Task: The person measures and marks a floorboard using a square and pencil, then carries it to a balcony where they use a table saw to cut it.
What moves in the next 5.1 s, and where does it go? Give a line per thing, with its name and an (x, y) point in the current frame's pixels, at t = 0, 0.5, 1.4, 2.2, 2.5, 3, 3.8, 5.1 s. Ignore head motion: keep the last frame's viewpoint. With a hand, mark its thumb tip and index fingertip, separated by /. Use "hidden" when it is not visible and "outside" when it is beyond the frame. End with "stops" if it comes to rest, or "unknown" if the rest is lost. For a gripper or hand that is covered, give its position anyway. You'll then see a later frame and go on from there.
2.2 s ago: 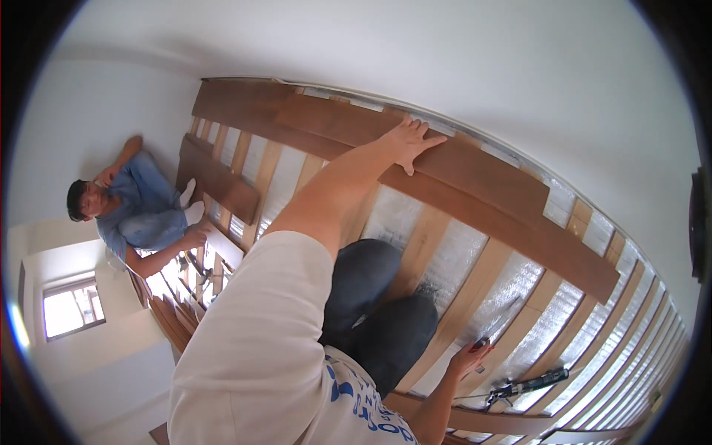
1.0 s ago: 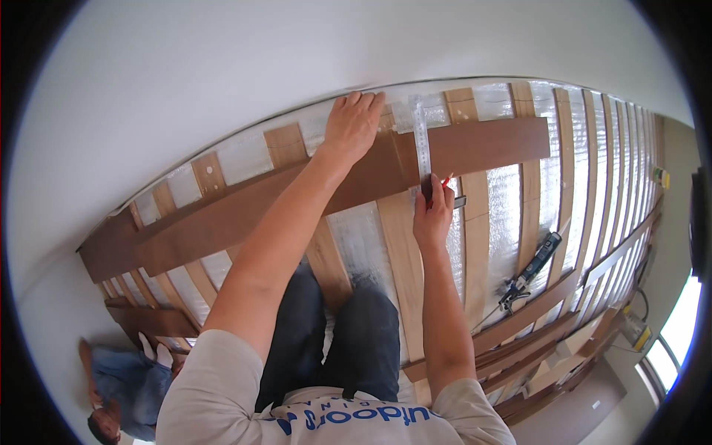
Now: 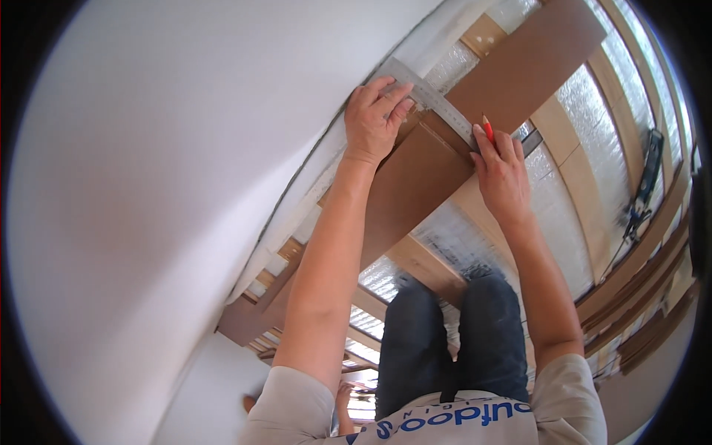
metal try square: (456, 120) (452, 117) (452, 117) (449, 115) (448, 116) (453, 118) (488, 174) (475, 182)
red pencil: (488, 131) (490, 133) (488, 134) (487, 136) (487, 136) (488, 135) (523, 181) (509, 186)
left hand: (410, 101)/(411, 87) (407, 100)/(411, 87) (402, 100)/(413, 86) (400, 103)/(413, 88) (399, 102)/(412, 88) (399, 102)/(410, 88) (406, 169)/(422, 151) (424, 188)/(450, 165)
right hand: (480, 156)/(480, 126) (479, 154)/(479, 127) (480, 153)/(479, 127) (479, 154)/(478, 128) (480, 155)/(478, 129) (479, 154)/(478, 127) (505, 208)/(509, 180) (497, 214)/(497, 185)

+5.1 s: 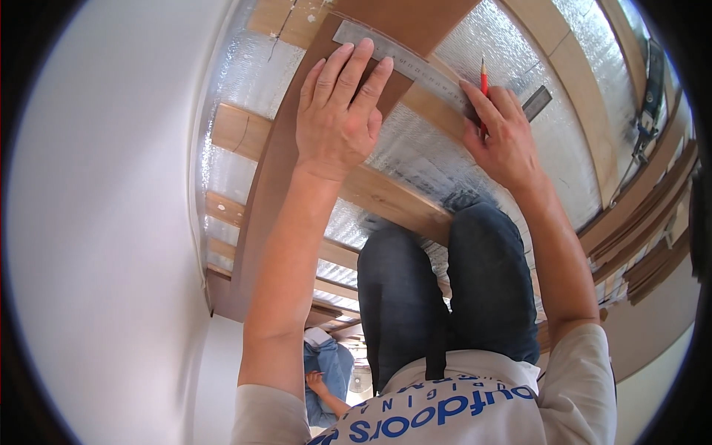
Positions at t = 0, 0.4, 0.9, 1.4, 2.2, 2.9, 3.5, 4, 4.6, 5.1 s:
metal try square: (434, 81) (433, 80) (433, 80) (433, 81) (413, 72) (407, 86) (423, 94) (489, 87) (549, 147) (549, 147)
red pencil: (484, 82) (483, 82) (483, 81) (481, 83) (482, 77) outside outside (510, 115) (573, 216) (587, 255)
left hand: (363, 101)/(390, 62) (362, 102)/(390, 62) (361, 101)/(390, 61) (360, 102)/(388, 62) (373, 105)/(393, 65) (379, 105)/(392, 61) (379, 101)/(396, 62) (382, 172)/(375, 133) (371, 270)/(348, 219) (367, 303)/(357, 291)
right hand: (474, 122)/(467, 82) (471, 121)/(466, 85) (472, 120)/(466, 85) (470, 121)/(465, 87) (470, 100)/(460, 46) (340, 5)/(341, 4) outside (508, 130)/(513, 102) (604, 250)/(607, 237) (586, 250)/(595, 249)

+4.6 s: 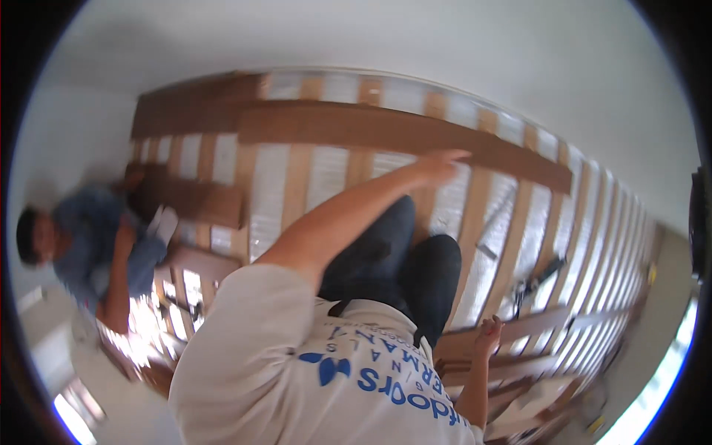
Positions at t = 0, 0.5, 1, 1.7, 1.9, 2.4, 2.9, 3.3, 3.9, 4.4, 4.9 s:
red pencil: (461, 308) (444, 366) hidden hidden hidden hidden hidden hidden hidden hidden hidden
brown floorboard with grooved underside: (506, 332) (506, 332) (512, 335) (522, 365) (525, 402) (384, 273) (327, 156) (321, 141) (314, 143) stops
left hand: (443, 171)/(446, 155) (280, 252)/(277, 240) (357, 223)/(363, 192) (423, 393)/(454, 404) (435, 424)/(453, 437) (233, 292)/(230, 267) (228, 147)/(227, 148) (234, 139)/(226, 140) stops
right hand: (487, 318)/(491, 312) (447, 358)/(452, 366) (476, 331)/(477, 335) (523, 376)/(521, 361) (538, 407)/(543, 384) (570, 298)/(566, 276) (465, 175)/(460, 175) (454, 162)/(448, 163) (459, 171)/(451, 172) stops

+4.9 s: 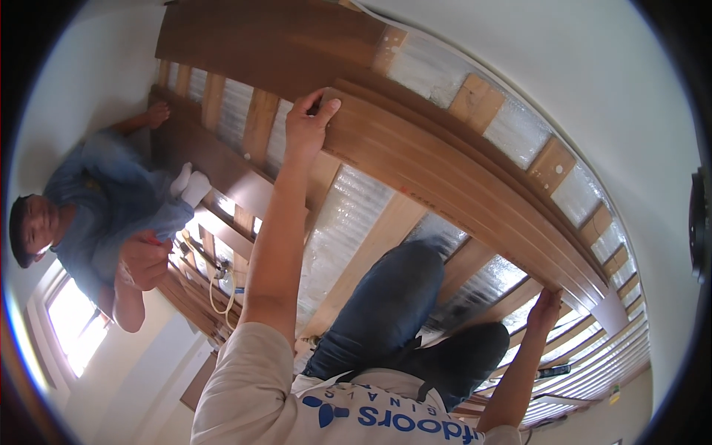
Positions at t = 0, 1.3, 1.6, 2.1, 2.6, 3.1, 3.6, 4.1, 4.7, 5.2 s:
brown floorboard with grooved underside: (467, 187) (457, 198) (459, 198) (459, 196) (459, 199) (457, 199) (456, 198) (457, 202) (471, 182) (478, 178)
left hand: (338, 102)/(327, 91) (306, 91)/(298, 84) (305, 91)/(297, 83) (308, 92)/(299, 83) (313, 91)/(303, 83) (309, 92)/(298, 85) (308, 92)/(297, 84) (311, 94)/(298, 86) (326, 104)/(316, 94) (439, 204)/(427, 160)
right hand: (561, 292)/(557, 282) (556, 293)/(552, 287) (557, 293)/(553, 287) (557, 291)/(554, 285) (558, 292)/(556, 289) (558, 292)/(557, 287) (558, 293)/(556, 288) (557, 294)/(557, 288) (567, 317)/(568, 308) (389, 86)/(391, 81)

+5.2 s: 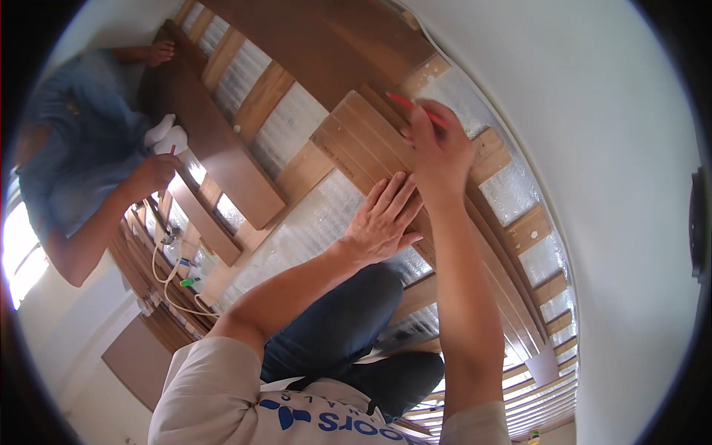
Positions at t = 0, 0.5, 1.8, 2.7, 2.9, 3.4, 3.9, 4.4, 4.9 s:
red pencil: (409, 107) (383, 103) (537, 308) hidden hidden hidden hidden hidden hidden
brown floorboard with grooved underside: (428, 211) (428, 211) (428, 211) (428, 211) (452, 198) (456, 231) (387, 396) (369, 411) (362, 404)
left hand: (418, 237)/(421, 193) (418, 237)/(422, 198) (455, 306)/(488, 291) (443, 294)/(482, 291) (448, 292)/(488, 286) (428, 309)/(484, 300) outside/(395, 438) (411, 375)/(430, 356) (338, 288)/(346, 265)
right hand: (420, 116)/(422, 111) (386, 105)/(387, 100) (544, 312)/(540, 306) (561, 411)/(563, 410) (552, 435)/(551, 434) (404, 395)/(409, 391) outside (344, 417)/(336, 405) (359, 407)/(355, 394)

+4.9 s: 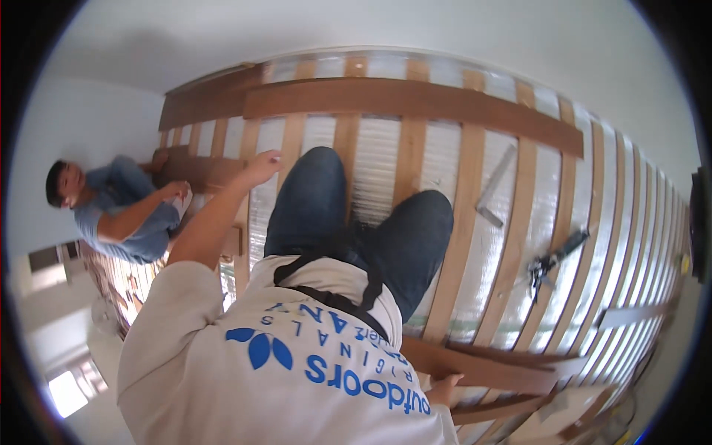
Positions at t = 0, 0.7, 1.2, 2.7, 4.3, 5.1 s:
brown wooden floorboard: (384, 97) (384, 97) (376, 103) (391, 198) (141, 305) (97, 283)
brown floorboard with grooved underside: (467, 368) (524, 336) hidden hidden hidden hidden
left hand: (283, 164)/(284, 155) (275, 105)/(264, 107) (282, 114)/(287, 119) (187, 274)/(201, 268) (186, 437)/(190, 434) (160, 406)/(162, 405)
right hand: (465, 372)/(452, 366) (496, 280)/(501, 283) (453, 230)/(463, 229) (354, 220)/(400, 233) (105, 351)/(118, 371) (74, 307)/(74, 318)

